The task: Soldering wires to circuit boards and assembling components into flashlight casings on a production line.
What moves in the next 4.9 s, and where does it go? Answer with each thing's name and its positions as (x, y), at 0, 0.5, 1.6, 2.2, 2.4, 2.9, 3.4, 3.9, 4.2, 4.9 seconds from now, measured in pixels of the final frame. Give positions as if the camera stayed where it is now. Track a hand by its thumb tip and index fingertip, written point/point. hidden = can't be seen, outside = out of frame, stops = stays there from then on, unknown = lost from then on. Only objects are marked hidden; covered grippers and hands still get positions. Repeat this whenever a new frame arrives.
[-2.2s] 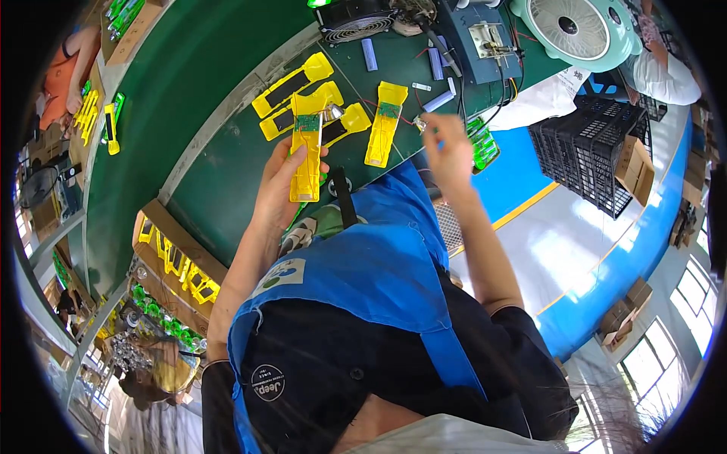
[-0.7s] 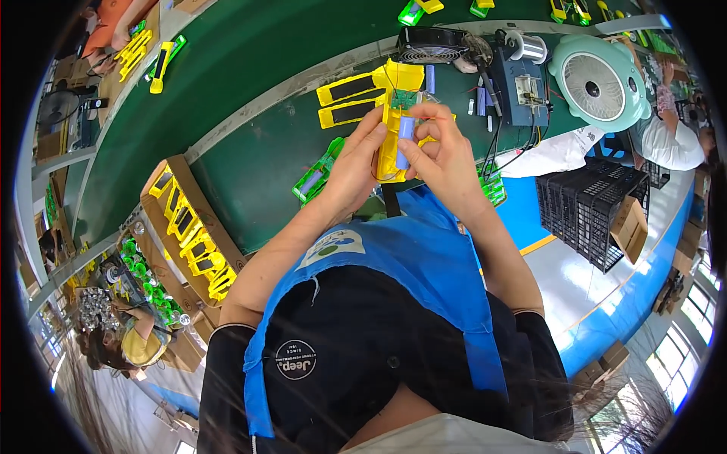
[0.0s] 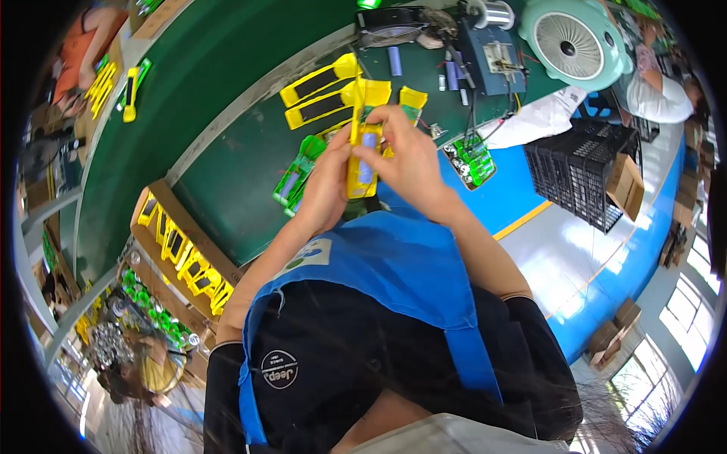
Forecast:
yellow flashlight casing with circuit board: (366, 142) (340, 111) (279, 109) (272, 111) (266, 111) (274, 120) (275, 119) (278, 117) (287, 109) (311, 90)
lavender cylindrical battery: (367, 158) (343, 128) (293, 110) (289, 111) (281, 110) (306, 120) (307, 122) (318, 127) (325, 128) (338, 121)
small white plastic piece: (442, 83) (442, 83) (391, 124) (380, 121) (378, 133) (360, 142) (360, 138) (368, 145) (363, 153) hidden
left hand: (349, 141)/(365, 123) (330, 114)/(344, 100) (276, 104)/(281, 92) (266, 107)/(277, 93) (262, 106)/(268, 93) (285, 114)/(278, 101) (290, 115)/(274, 94) (304, 123)/(282, 93) (311, 123)/(291, 89) (341, 109)/(313, 72)
right hand: (355, 149)/(377, 127) (435, 97)/(448, 93) (398, 121)/(392, 113) (383, 132)/(369, 126) (379, 144)/(370, 131) (363, 136)/(371, 130) (368, 127)/(372, 123) (376, 128)/(377, 85) (372, 143)/(368, 96) (367, 155)/(362, 107)

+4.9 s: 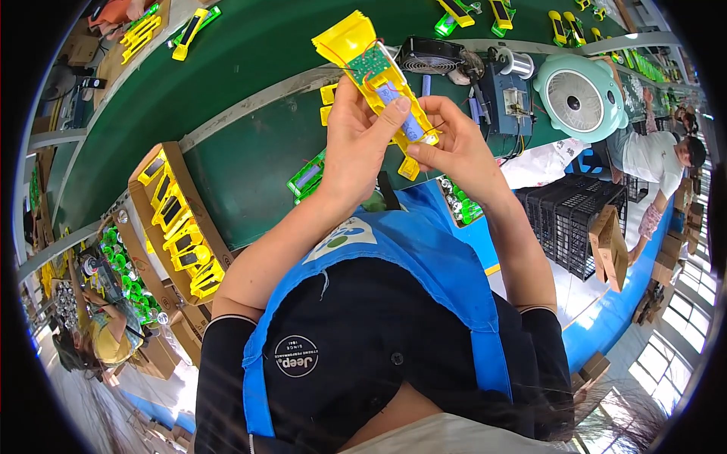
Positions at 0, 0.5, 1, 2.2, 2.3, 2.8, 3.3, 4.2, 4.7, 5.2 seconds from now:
yellow flashlight casing with circuit board: (381, 82) (332, 125) (324, 129) hidden hidden hidden hidden hidden hidden hidden
lavender cylindrical battery: (400, 111) (339, 139) (327, 144) hidden hidden hidden hidden hidden hidden hidden
yellow flashlight casing with circuit board: (410, 165) (410, 165) (410, 165) (410, 165) (410, 165) (410, 165) (410, 165) (421, 133) (430, 108) (422, 99)
lavender cylindrical battery: (475, 110) (475, 110) (475, 110) (475, 110) (475, 110) (457, 100) (506, 100) (466, 144) (444, 118) (438, 104)
left hand: (409, 100)/(389, 68) (335, 119)/(335, 113) (324, 123)/(327, 119) unknown
right hand: (410, 149)/(411, 111) (453, 166)/(461, 153) (467, 136)/(472, 136) (457, 113)/(465, 108) (457, 114)/(465, 110) (449, 109)/(454, 103) (503, 109)/(490, 102) (462, 152)/(450, 150) (439, 122)/(437, 130) (425, 117)/(442, 119)

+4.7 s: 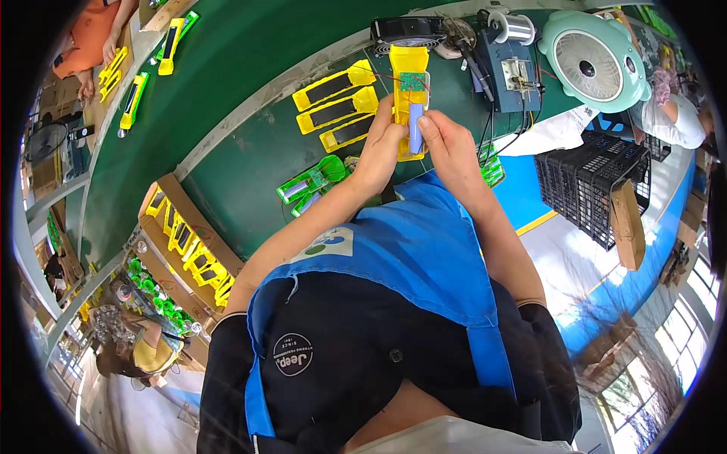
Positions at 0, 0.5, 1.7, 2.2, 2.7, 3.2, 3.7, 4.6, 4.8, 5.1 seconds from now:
yellow flashlight casing with circuit board: (409, 102) (393, 100) (384, 109) (361, 106) (359, 108) (357, 109) (352, 109) (353, 110) (350, 108) (339, 107)
lavender cylindrical battery: (416, 128) (402, 118) (391, 124) (363, 116) (361, 118) (365, 122) (367, 131) (367, 135) (365, 140) (356, 138)
small white plastic piece: hidden hidden (433, 117) (429, 131) (441, 138) (389, 158) (388, 161) (384, 173) (383, 176) (383, 170)
left hand: (404, 125)/(411, 98) (406, 133)/(398, 93) (409, 131)/(398, 99) (347, 107)/(373, 95) (340, 108)/(371, 93) (355, 114)/(365, 86) (358, 121)/(365, 86) (375, 167)/(368, 85) (371, 174)/(370, 82) (367, 173)/(357, 82)
right hand: (419, 121)/(420, 127) (400, 120)/(422, 118) (412, 111)/(414, 115) (436, 126)/(419, 115) (449, 125)/(440, 131) (404, 149)/(405, 148) (401, 151)/(409, 150) (398, 162)/(414, 148) (394, 159)/(408, 135) (396, 161)/(405, 128)

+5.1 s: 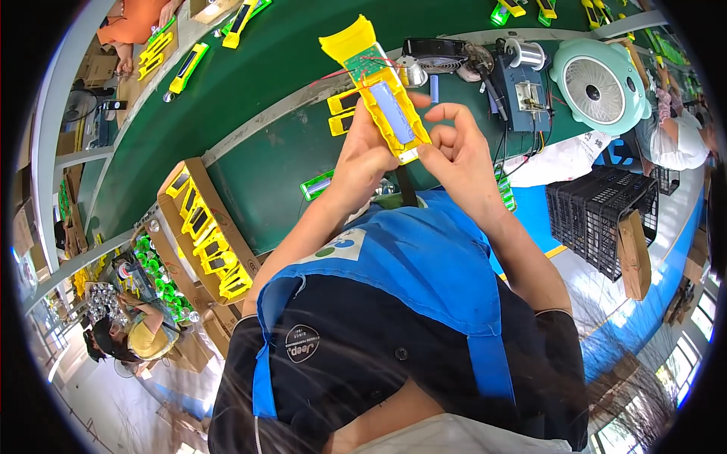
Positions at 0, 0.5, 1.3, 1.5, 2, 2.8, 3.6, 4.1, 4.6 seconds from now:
yellow flashlight casing with circuit board: (381, 91) (366, 83) (341, 82) (176, 80) hidden hidden hidden hidden hidden
lavender cylindrical battery: (393, 113) (382, 112) (340, 119) (172, 141) hidden hidden hidden hidden hidden
left hand: (396, 154)/(394, 79) (393, 142)/(375, 79) (348, 164)/(289, 85) (183, 217)/(133, 138) unknown
right hand: (421, 150)/(430, 123) (422, 140)/(426, 115) (368, 164)/(369, 105) (355, 167)/(351, 106) (392, 162)/(382, 135) (412, 132)/(403, 118) (475, 133)/(470, 118) (449, 220)/(451, 204) (481, 224)/(478, 221)

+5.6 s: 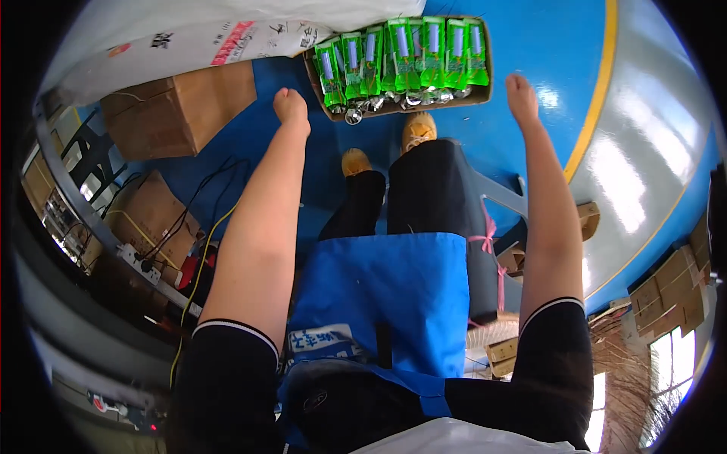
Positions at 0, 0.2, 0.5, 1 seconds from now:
cardboard box of green flashlight casings: (399, 66) (404, 71) (405, 70) (380, 61)
left hand: (296, 91)/(298, 90) (314, 86)/(311, 83) (327, 82)/(327, 82) (273, 119)/(284, 113)
right hand: (511, 79)/(512, 77) (497, 61)/(496, 54) (502, 60)/(502, 60) (669, 62)/(660, 47)

